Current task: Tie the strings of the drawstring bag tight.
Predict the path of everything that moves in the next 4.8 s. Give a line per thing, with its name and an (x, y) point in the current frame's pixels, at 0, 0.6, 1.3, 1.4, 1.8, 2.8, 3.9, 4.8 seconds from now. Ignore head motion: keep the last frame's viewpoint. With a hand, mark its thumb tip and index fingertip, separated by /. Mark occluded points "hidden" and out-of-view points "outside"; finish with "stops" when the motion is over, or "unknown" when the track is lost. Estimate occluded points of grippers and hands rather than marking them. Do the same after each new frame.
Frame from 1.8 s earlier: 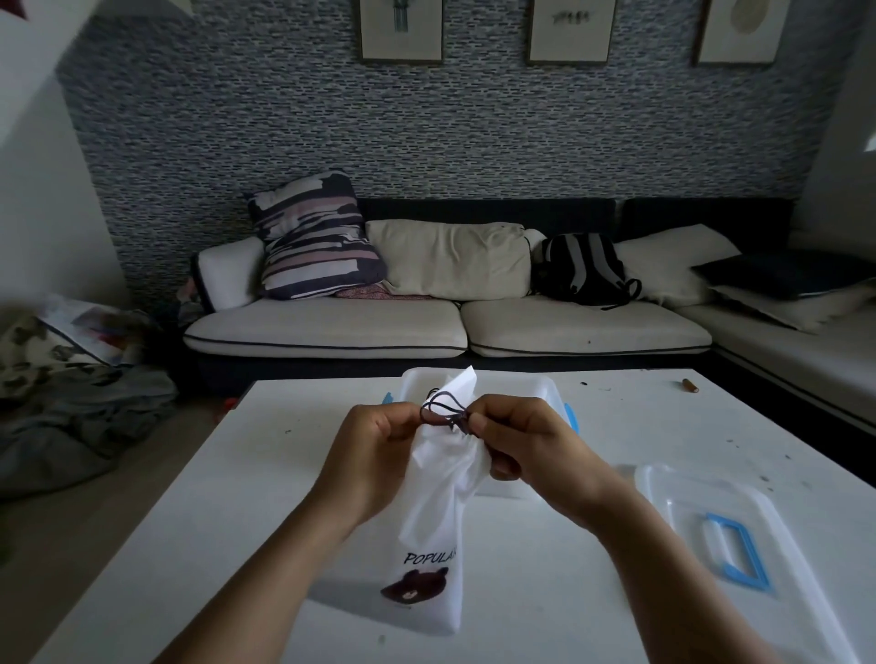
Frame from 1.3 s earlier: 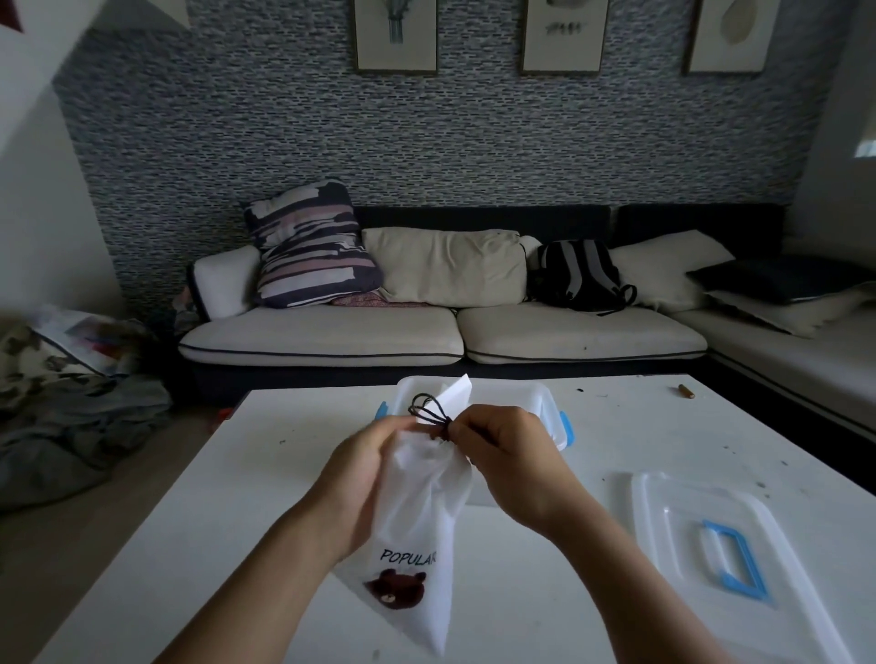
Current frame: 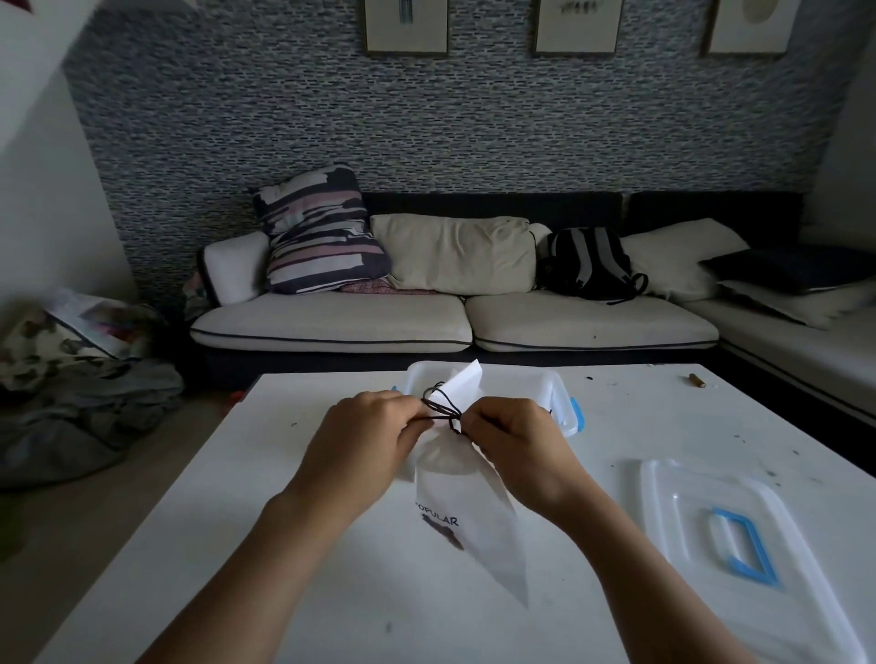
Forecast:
white drawstring bag with bear print: (465, 500) (466, 506) (477, 505) (481, 503) (480, 510) (464, 488) (491, 506) (491, 496)
left hand: (434, 422)/(432, 423) (446, 421)/(452, 413) (446, 418)/(454, 447) (448, 419)/(470, 436) (468, 419)/(478, 433) (457, 424)/(463, 426) (427, 429)/(449, 408) (438, 413)/(448, 406)
right hand: (469, 418)/(487, 449) (460, 419)/(467, 451) (470, 413)/(476, 442) (474, 409)/(485, 440) (474, 414)/(478, 442) (469, 414)/(479, 443) (480, 412)/(496, 442) (488, 407)/(496, 438)

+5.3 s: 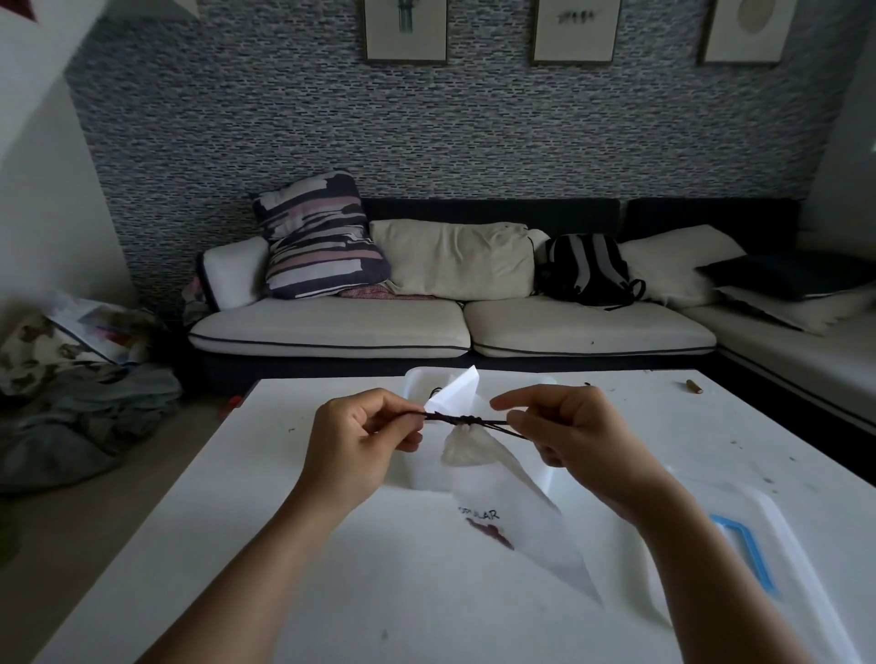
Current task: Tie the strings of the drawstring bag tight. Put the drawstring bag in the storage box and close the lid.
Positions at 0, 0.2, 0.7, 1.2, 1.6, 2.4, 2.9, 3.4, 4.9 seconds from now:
white drawstring bag with bear print: (500, 500) (514, 488) (500, 463) (455, 395) (459, 417) (509, 436) (509, 436) (509, 436) hidden
clear lid with blue handle: (742, 557) (742, 557) (742, 557) (742, 557) (742, 557) (742, 557) (715, 553) (688, 558) (470, 438)
clear storage box with blue latches: (483, 434) (483, 434) (483, 434) (483, 434) (483, 434) (483, 434) (483, 434) (483, 434) (473, 498)
left hand: (410, 418)/(422, 416) (415, 412)/(424, 412) (444, 403)/(457, 386) (438, 452)/(411, 383) (449, 442)/(432, 429) (494, 475)/(492, 432) (496, 478)/(485, 457) (475, 468)/(486, 470) (391, 439)/(395, 417)
right hand: (512, 417)/(496, 410) (518, 417)/(503, 411) (505, 424)/(502, 440) (494, 363)/(493, 377) (455, 406)/(462, 410) (534, 378)/(548, 397) (663, 527)/(713, 533) (687, 548)/(689, 539) (546, 418)/(546, 404)

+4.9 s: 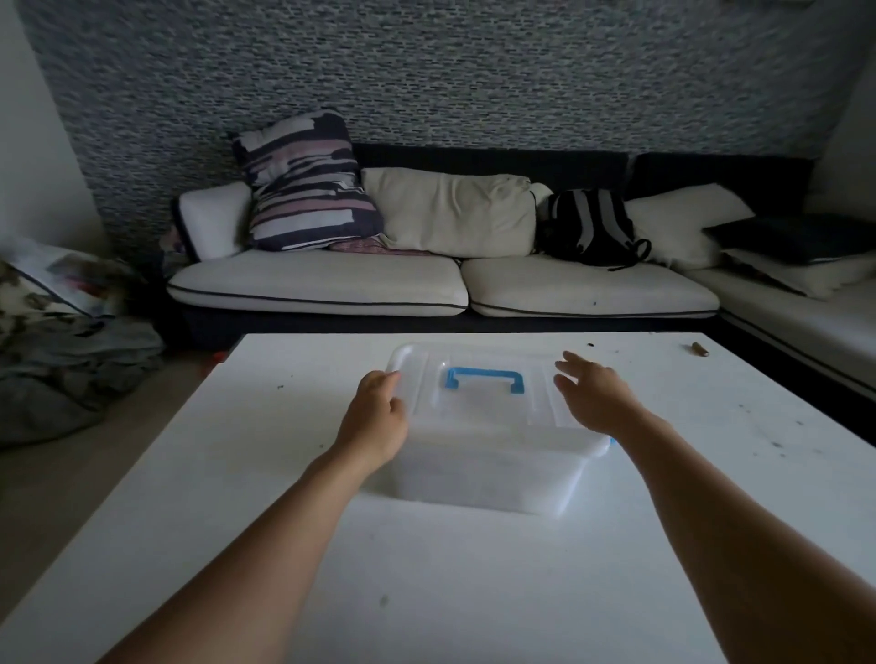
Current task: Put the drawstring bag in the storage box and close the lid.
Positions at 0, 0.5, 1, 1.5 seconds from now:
clear lid with blue handle: (486, 397) (499, 396) (500, 397) (460, 382)
clear storage box with blue latches: (485, 463) (483, 468) (482, 468) (455, 449)
left hand: (390, 398)/(393, 374) (386, 393)/(390, 380) (386, 398)/(384, 417) (370, 373)/(360, 390)
right hand: (558, 377)/(557, 363) (583, 381)/(583, 374) (582, 389)/(590, 405) (545, 376)/(540, 384)

